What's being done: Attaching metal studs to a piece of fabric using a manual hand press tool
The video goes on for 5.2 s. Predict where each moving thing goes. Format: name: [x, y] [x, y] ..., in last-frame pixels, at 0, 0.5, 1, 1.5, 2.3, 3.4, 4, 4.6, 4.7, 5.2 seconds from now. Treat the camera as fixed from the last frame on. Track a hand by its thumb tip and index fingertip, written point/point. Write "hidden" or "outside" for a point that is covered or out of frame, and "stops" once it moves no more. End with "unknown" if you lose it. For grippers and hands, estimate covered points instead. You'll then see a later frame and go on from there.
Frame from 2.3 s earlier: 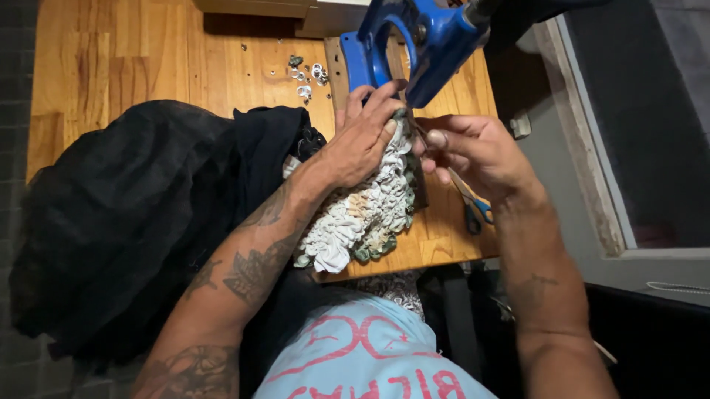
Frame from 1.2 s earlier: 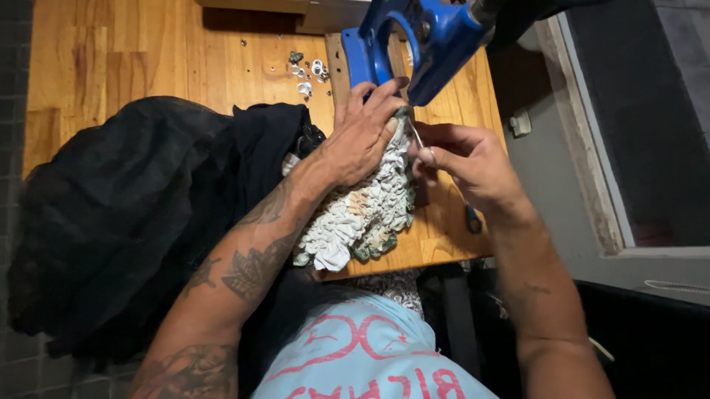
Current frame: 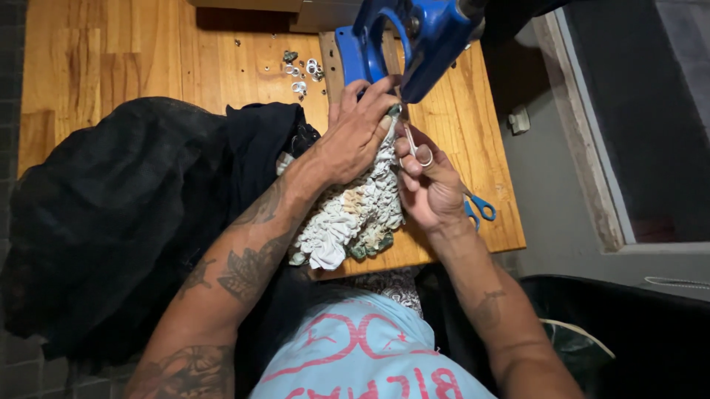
small silver scissors: [413, 144] [422, 138] [421, 131] [421, 129] [423, 118] hidden hidden hidden hidden hidden
right hand: [419, 148]/[403, 128] [437, 136]/[412, 133] [442, 125]/[417, 124] [437, 121]/[413, 124] [422, 137]/[420, 122] [438, 96]/[435, 101] [438, 97]/[436, 102] [435, 105]/[428, 106] [437, 106]/[433, 109] [439, 115]/[422, 115]

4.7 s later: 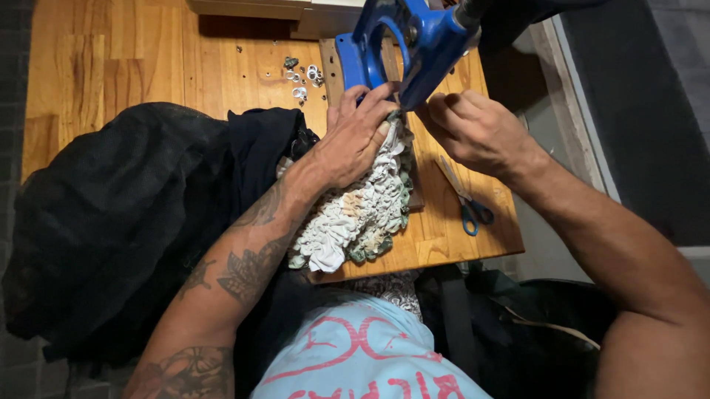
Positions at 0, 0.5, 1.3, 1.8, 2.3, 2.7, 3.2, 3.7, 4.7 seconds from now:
small silver scissors: hidden hidden hidden [432, 116] [447, 131] hidden hidden hidden hidden
left hand: [387, 127]/[397, 119] [387, 126]/[397, 118] [386, 126]/[397, 118] [383, 127]/[397, 119] [387, 127]/[400, 118] [388, 127]/[400, 117] [387, 128]/[399, 115] [387, 129]/[399, 115] [394, 113]/[387, 107]
right hand: [434, 112]/[431, 115] [437, 121]/[420, 121] [438, 106]/[432, 111] [461, 112]/[440, 116] [453, 150]/[454, 142] [432, 139]/[439, 144] [410, 127]/[401, 119] [401, 119]/[410, 112] [391, 117]/[393, 108]

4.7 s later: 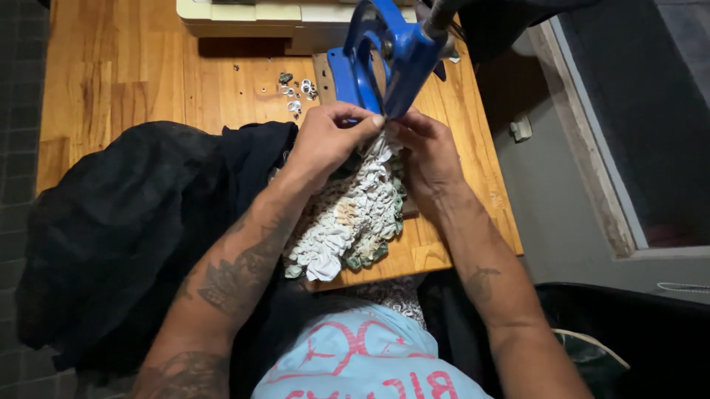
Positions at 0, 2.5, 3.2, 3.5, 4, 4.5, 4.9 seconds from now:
white ruffled fabric with green trim: [351, 211] [347, 210] [359, 215] [353, 214] [358, 225] [357, 218] [358, 215]
metal lever of the blue hand press: hidden [494, 1] [514, 28] [522, 24] [553, 63] [560, 91] [553, 96]
left hand: [382, 123]/[376, 117] [383, 131]/[378, 104] [394, 163]/[392, 161] [392, 172]/[381, 176] [389, 170]/[384, 163] [390, 161]/[371, 174] [388, 144]/[353, 168]
right hand: [378, 128]/[379, 118] outside [674, 88]/outside [694, 82]/outside outside outside/[650, 227] outside/[642, 231]

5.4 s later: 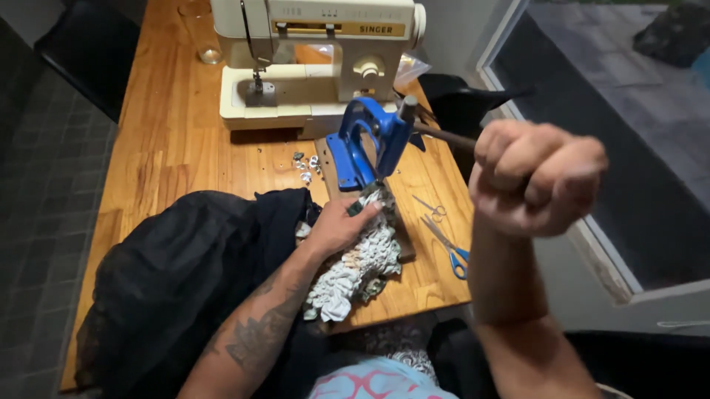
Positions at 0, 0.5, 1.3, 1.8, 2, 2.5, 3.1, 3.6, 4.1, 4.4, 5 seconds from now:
white ruffled fabric with green trim: [355, 258] [349, 263] [350, 260] [354, 265] [366, 270] [368, 269] [374, 272] [368, 277] [374, 266] stops
metal lever of the blue hand press: [455, 139] [411, 43] [406, 89] hidden hidden hidden hidden hidden hidden hidden hidden
left hand: [379, 205]/[360, 223] [377, 211]/[360, 226] [375, 216]/[365, 224] [383, 243]/[381, 215] [377, 258]/[374, 229] [357, 232]/[360, 231] [362, 243]/[362, 230] [387, 253]/[382, 244] [382, 218]/[373, 221] [378, 224]/[379, 212] [392, 234]/[389, 232]
right hand: [569, 174]/[538, 197] [448, 16]/outside [394, 188]/[392, 179] [412, 232]/[415, 229] [425, 245]/[428, 244] [427, 269]/[431, 246] [427, 252]/[427, 244] [416, 258]/[418, 246] [421, 240]/[422, 237] [416, 232]/[413, 229] [412, 230]/[404, 228]

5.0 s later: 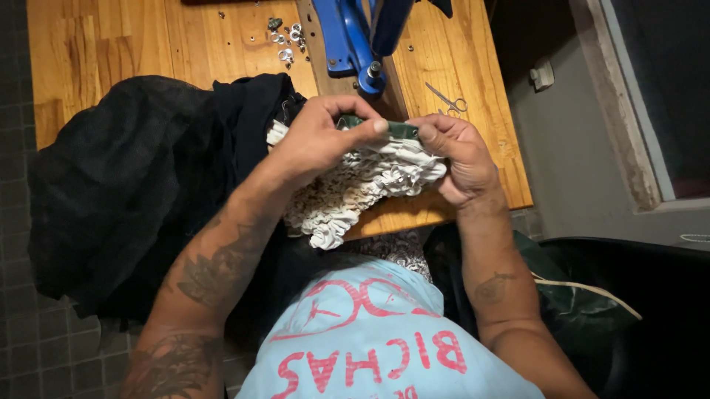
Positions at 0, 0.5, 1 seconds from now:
left hand: [388, 136]/[385, 131] [382, 132]/[379, 123] [379, 128]/[379, 115]
right hand: [418, 128]/[408, 124] [405, 138]/[404, 128] [413, 128]/[415, 121]

